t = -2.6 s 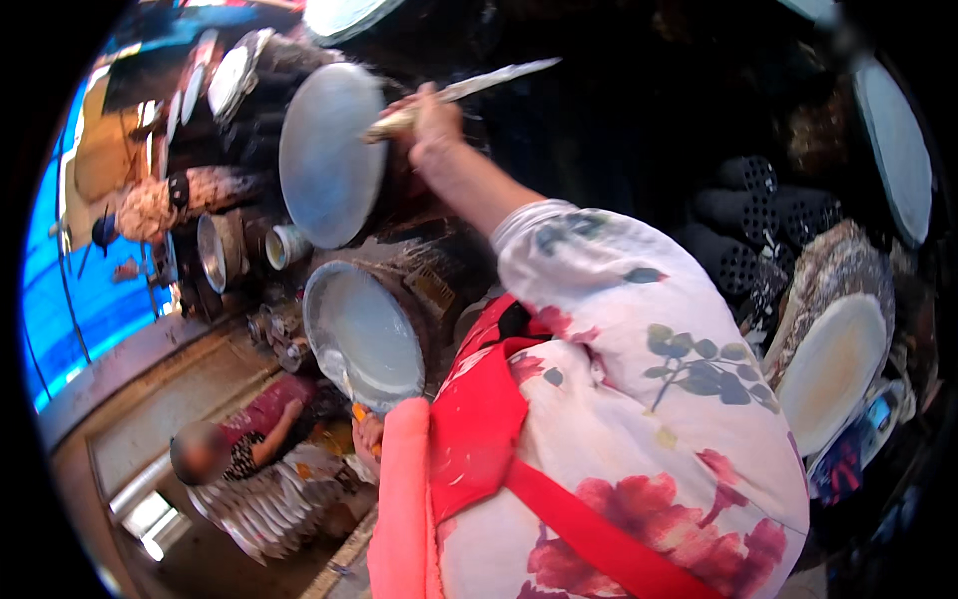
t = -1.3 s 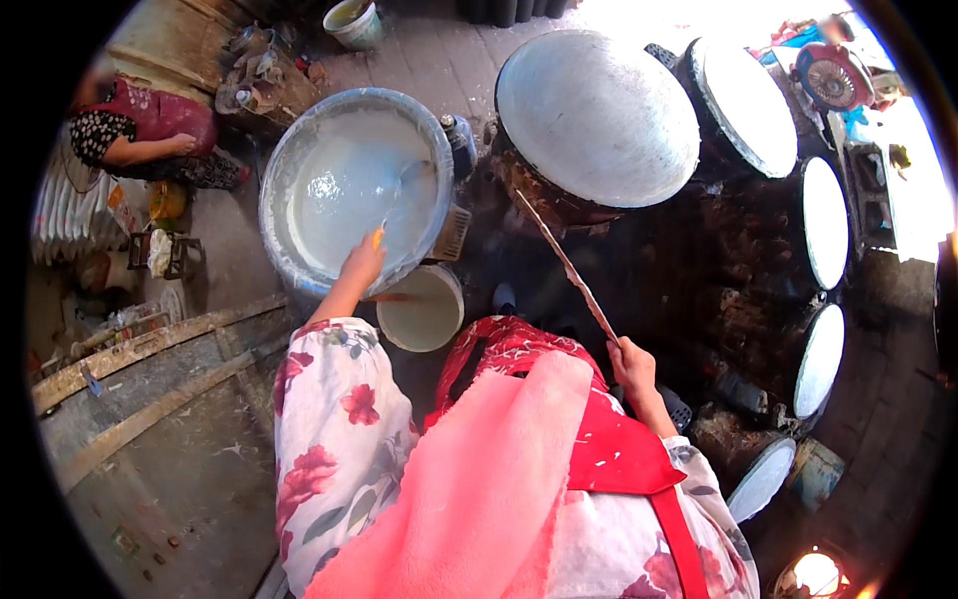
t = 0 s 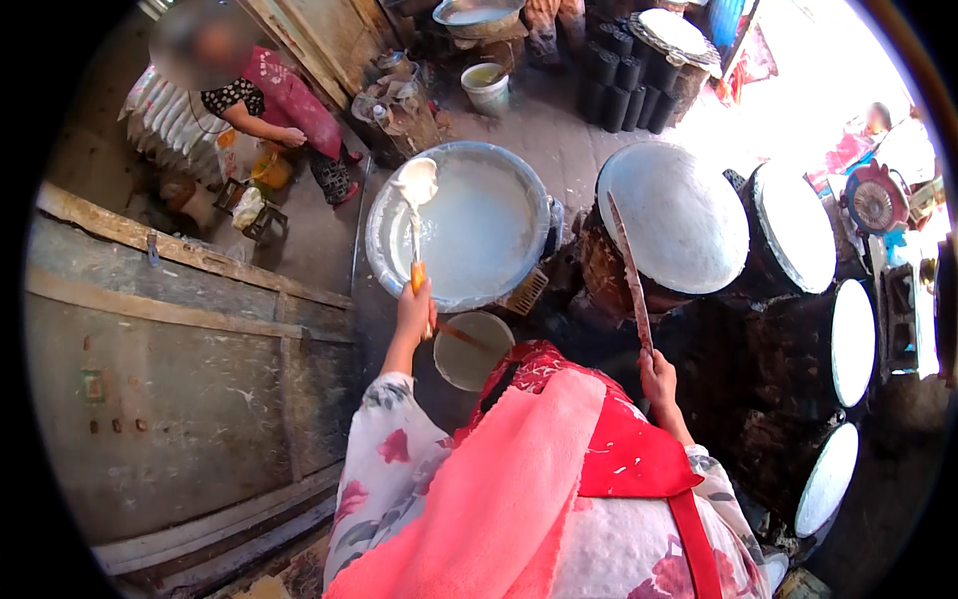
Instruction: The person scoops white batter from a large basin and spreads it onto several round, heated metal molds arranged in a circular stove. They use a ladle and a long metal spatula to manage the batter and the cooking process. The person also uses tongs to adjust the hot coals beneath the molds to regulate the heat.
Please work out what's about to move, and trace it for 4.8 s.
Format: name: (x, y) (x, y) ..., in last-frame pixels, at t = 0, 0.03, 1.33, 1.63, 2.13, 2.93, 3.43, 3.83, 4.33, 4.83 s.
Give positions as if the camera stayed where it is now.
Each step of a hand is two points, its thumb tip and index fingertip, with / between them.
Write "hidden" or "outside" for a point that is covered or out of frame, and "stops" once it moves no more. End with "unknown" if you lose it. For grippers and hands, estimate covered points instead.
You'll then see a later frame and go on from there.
metal ladle with orange handle: (416, 243) (419, 240) (655, 158) (820, 216) (824, 215) (710, 204) (671, 176) (646, 190) (629, 224) (630, 256)
long metal spatula: (632, 276) (634, 277) (751, 293) (816, 303) (801, 261) (738, 239) (716, 213) (698, 203) (700, 183) (675, 182)
left hand: (428, 279)/(428, 288) (427, 272)/(431, 282) (627, 181)/(640, 185) (806, 218)/(808, 225) (816, 222)/(814, 226) (698, 249)/(698, 210) (661, 220)/(659, 184) (644, 241)/(634, 203) (641, 290)/(626, 248) (646, 329)/(622, 292)
right hand: (645, 352)/(644, 363) (647, 352)/(645, 363) (726, 352)/(723, 348) (793, 338)/(790, 334) (789, 314)/(782, 310) (740, 295)/(733, 293) (722, 275)/(720, 274) (720, 262)/(717, 262) (725, 241)/(722, 241) (720, 231)/(715, 229)

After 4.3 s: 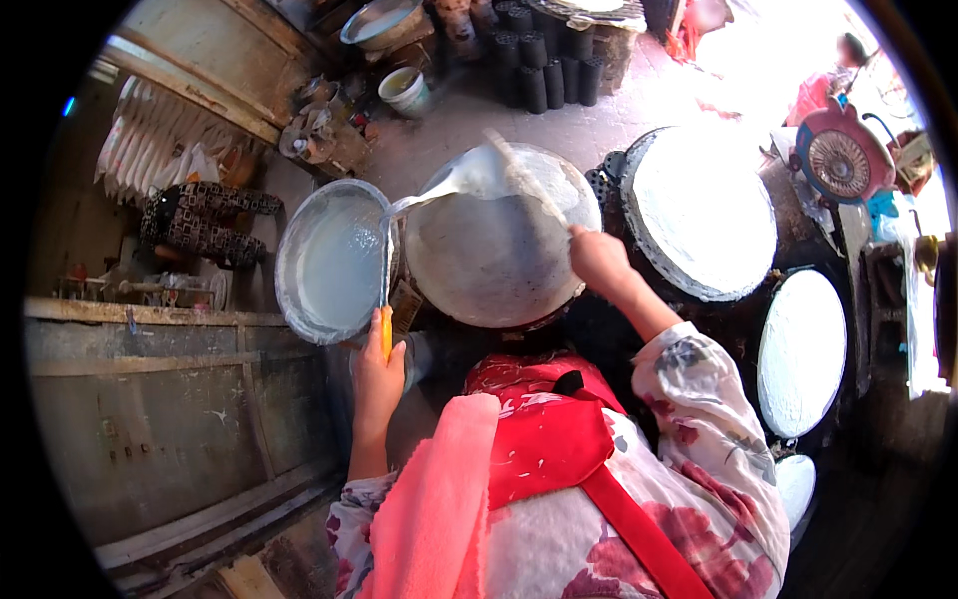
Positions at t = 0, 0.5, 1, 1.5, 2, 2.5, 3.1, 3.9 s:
metal ladle with orange handle: (386, 279) (390, 311) (378, 326) (381, 333) (389, 335) (370, 326) (361, 326) (382, 327)
long metal spatula: (531, 186) (499, 192) (488, 232) (493, 236) (509, 280) (574, 312) (500, 325) (560, 301)
left hand: (405, 342)/(381, 305) (404, 381)/(378, 348) (400, 402)/(372, 373) (407, 408)/(384, 382) (407, 410)/(391, 384) (388, 403)/(373, 372) (363, 383)/(371, 364) (375, 378)/(392, 361)
right hand: (572, 251)/(572, 250) (566, 239)/(564, 236) (574, 250)/(569, 247) (577, 238)/(574, 235) (607, 298)/(602, 296) (609, 401)/(612, 389) (537, 390)/(546, 391) (585, 361)/(591, 361)

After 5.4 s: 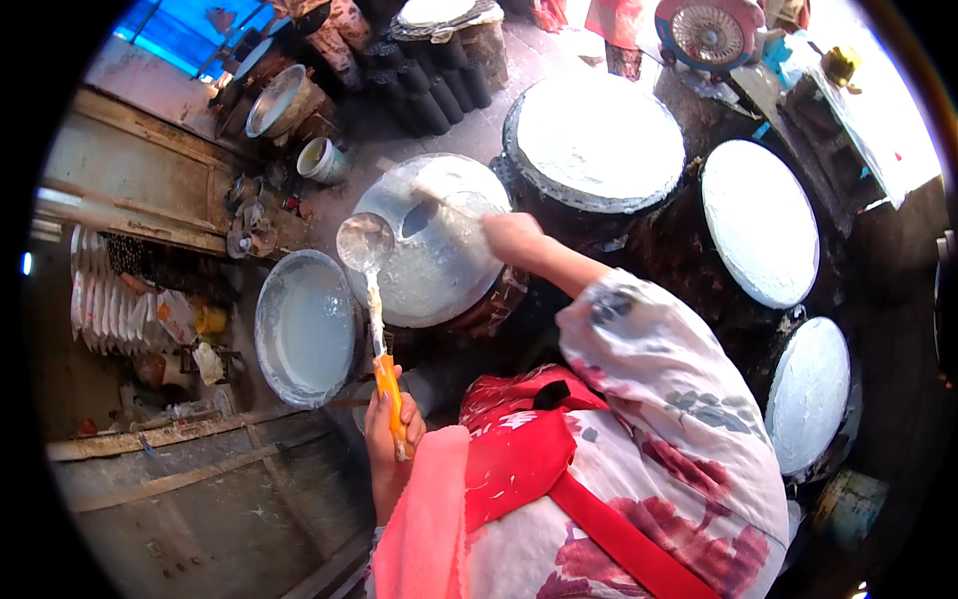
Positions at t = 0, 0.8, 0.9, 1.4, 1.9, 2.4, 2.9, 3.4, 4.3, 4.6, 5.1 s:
metal ladle with orange handle: (376, 326) (365, 356) (365, 353) (356, 320) (340, 328) (295, 330) (281, 324) (331, 299) (696, 373) (705, 382) (703, 409)
long metal spatula: (442, 202) (471, 181) (449, 203) (445, 269) (395, 281) (474, 207) (437, 256) (409, 338) (802, 473) (823, 481) outside
thin round white flatbread: (765, 539) (765, 539) (765, 539) (765, 539) (765, 539) (765, 539) (765, 539) (765, 539) (746, 565) (748, 569) outside
left hand: (380, 392)/(396, 369) (379, 413)/(386, 392) (376, 409)/(384, 388) (366, 365)/(371, 356) (332, 373)/(347, 359) (286, 372)/(304, 356) (270, 363)/(286, 347) (300, 335)/(330, 328) (637, 404)/(649, 410) (660, 403)/(666, 410) (669, 397)/(668, 404)
right hand: (497, 230)/(498, 229) (520, 222)/(524, 224) (515, 227)/(518, 228) (505, 311)/(511, 311) (427, 344)/(438, 345) (492, 283)/(500, 287) (482, 321)/(489, 318) (466, 401)/(477, 398) (752, 510)/(754, 513) (763, 526)/(763, 529) outside

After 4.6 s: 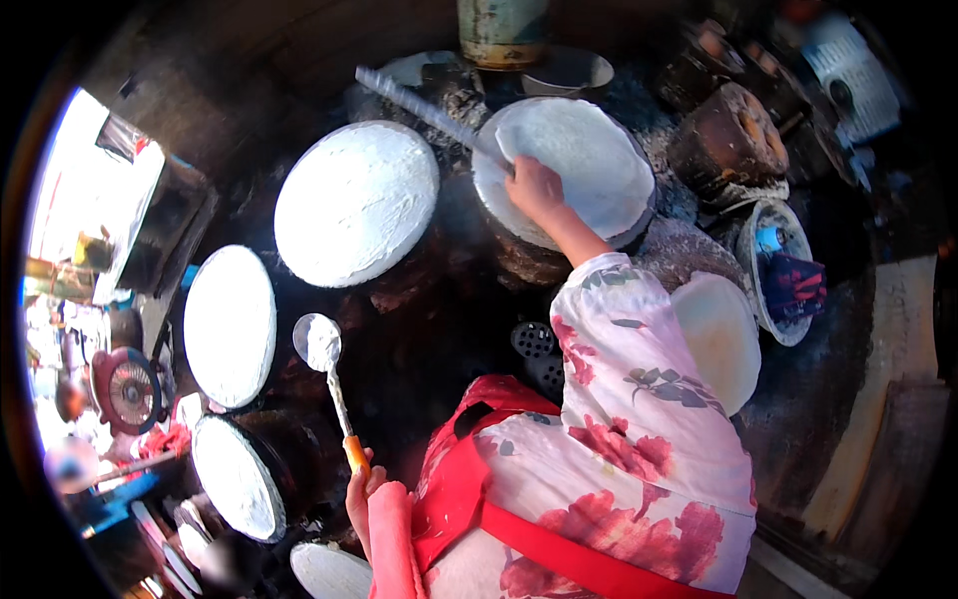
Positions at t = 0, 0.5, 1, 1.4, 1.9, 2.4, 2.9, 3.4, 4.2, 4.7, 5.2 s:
metal ladle with orange handle: (338, 404) (374, 374) (404, 406) (384, 434) (354, 480) (356, 497) outside outside outside hidden hidden
long metal spatula: (434, 117) (862, 323) (758, 387) (718, 359) (410, 358) (358, 368) (342, 478) outside hidden hidden hidden
thin round white flatbread: (575, 166) (752, 242) (714, 348) (700, 348) stops
left hand: (354, 471)/(367, 449) (361, 439)/(377, 422) (386, 461)/(405, 451) (383, 480)/(398, 471) (383, 514)/(387, 504) (384, 527)/(389, 511) outside outside (522, 593)/(522, 583) (481, 546)/(490, 541) (465, 535)/(473, 534)
right hand: (514, 174)/(521, 168) (815, 305)/(812, 299) (701, 406)/(698, 404) (668, 406)/(663, 412) (485, 412)/(500, 407) (432, 390)/(449, 383) (408, 460)/(418, 450) (461, 597)/(456, 583) (486, 513)/(489, 503) (461, 304)/(458, 300) (455, 325)/(459, 325)

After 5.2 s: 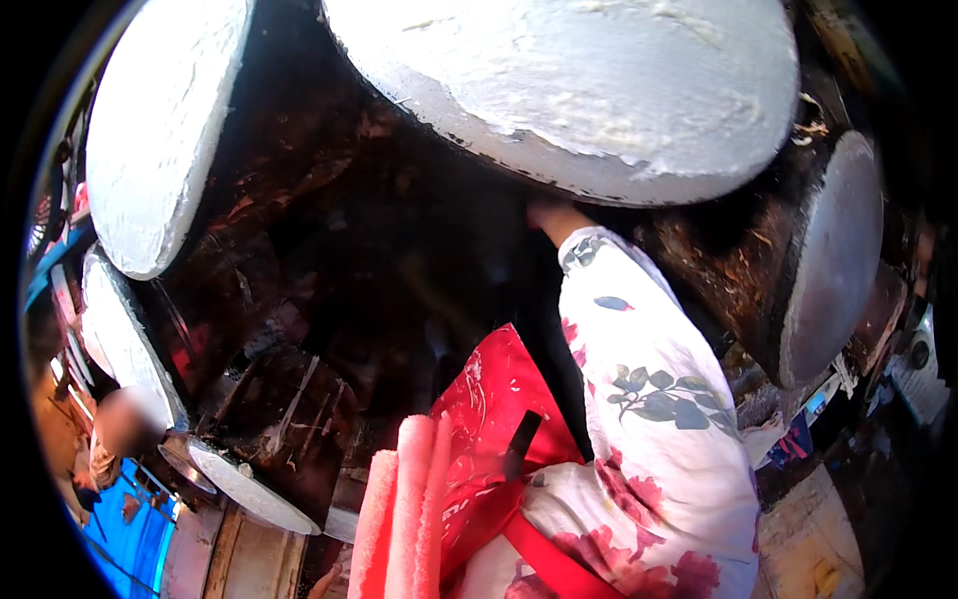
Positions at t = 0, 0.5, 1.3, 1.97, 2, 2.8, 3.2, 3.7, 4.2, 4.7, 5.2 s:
round metal griddle plate: (831, 258) (831, 258) (831, 258) (831, 258) (831, 258) (831, 258) (831, 258) (846, 251) (873, 284) (558, 384) (444, 341)
long tongs with orange handles: hidden (540, 354) (626, 431) (625, 412) (626, 409) (667, 410) (730, 360) (772, 298) (763, 341) (543, 454) (464, 375)
left hand: (399, 461)/(406, 458) (429, 382)/(428, 366) (596, 476)/(591, 464) (598, 466)/(590, 457) (600, 464)/(591, 454) (636, 464)/(621, 456) (708, 402)/(691, 391) (744, 352)/(718, 361) (691, 442)/(670, 439) (559, 506)/(548, 498) (497, 407)/(493, 423)
right hand: (527, 204)/(531, 206) (526, 404)/(533, 400) (527, 468)/(546, 454) (531, 458)/(544, 446) (532, 455)/(546, 443) (553, 461)/(574, 445) (618, 417)/(636, 396) (671, 362)/(694, 341) (614, 427)/(650, 397) (525, 509)/(539, 492) (496, 433)/(488, 434)

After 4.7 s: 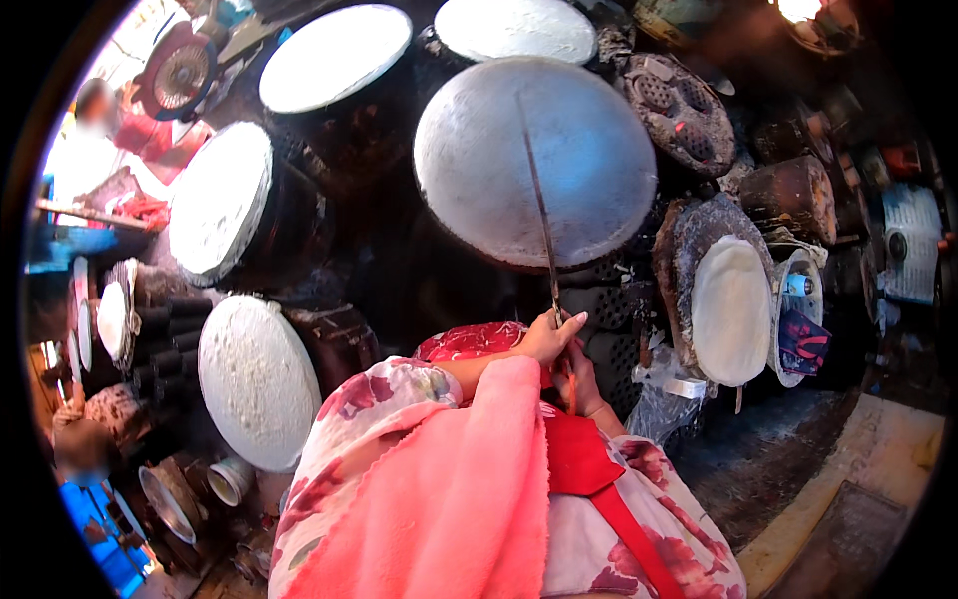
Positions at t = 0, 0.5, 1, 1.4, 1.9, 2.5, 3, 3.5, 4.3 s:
round metal griddle plate: (534, 162) (462, 252) (461, 220) hidden hidden hidden hidden hidden hidden
long tongs with orange handles: (548, 247) (479, 297) (471, 261) (478, 217) (492, 172) (513, 191) (565, 163) (785, 110) (772, 62)
left hand: (582, 314)/(572, 330) (510, 321)/(510, 340) (485, 263)/(486, 277) (479, 209)/(485, 225) (470, 196)/(478, 212) (514, 200)/(532, 208) (551, 165)/(575, 179) (502, 52)/(521, 71) (874, 141)/(871, 189)
right hand: (555, 367)/(562, 330) (514, 356)/(507, 362) (479, 301)/(480, 301) (473, 223)/(474, 228) (493, 174)/(498, 186) (548, 194)/(535, 207) (580, 162)/(606, 147) (873, 127)/(847, 109) (848, 57)/(827, 45)

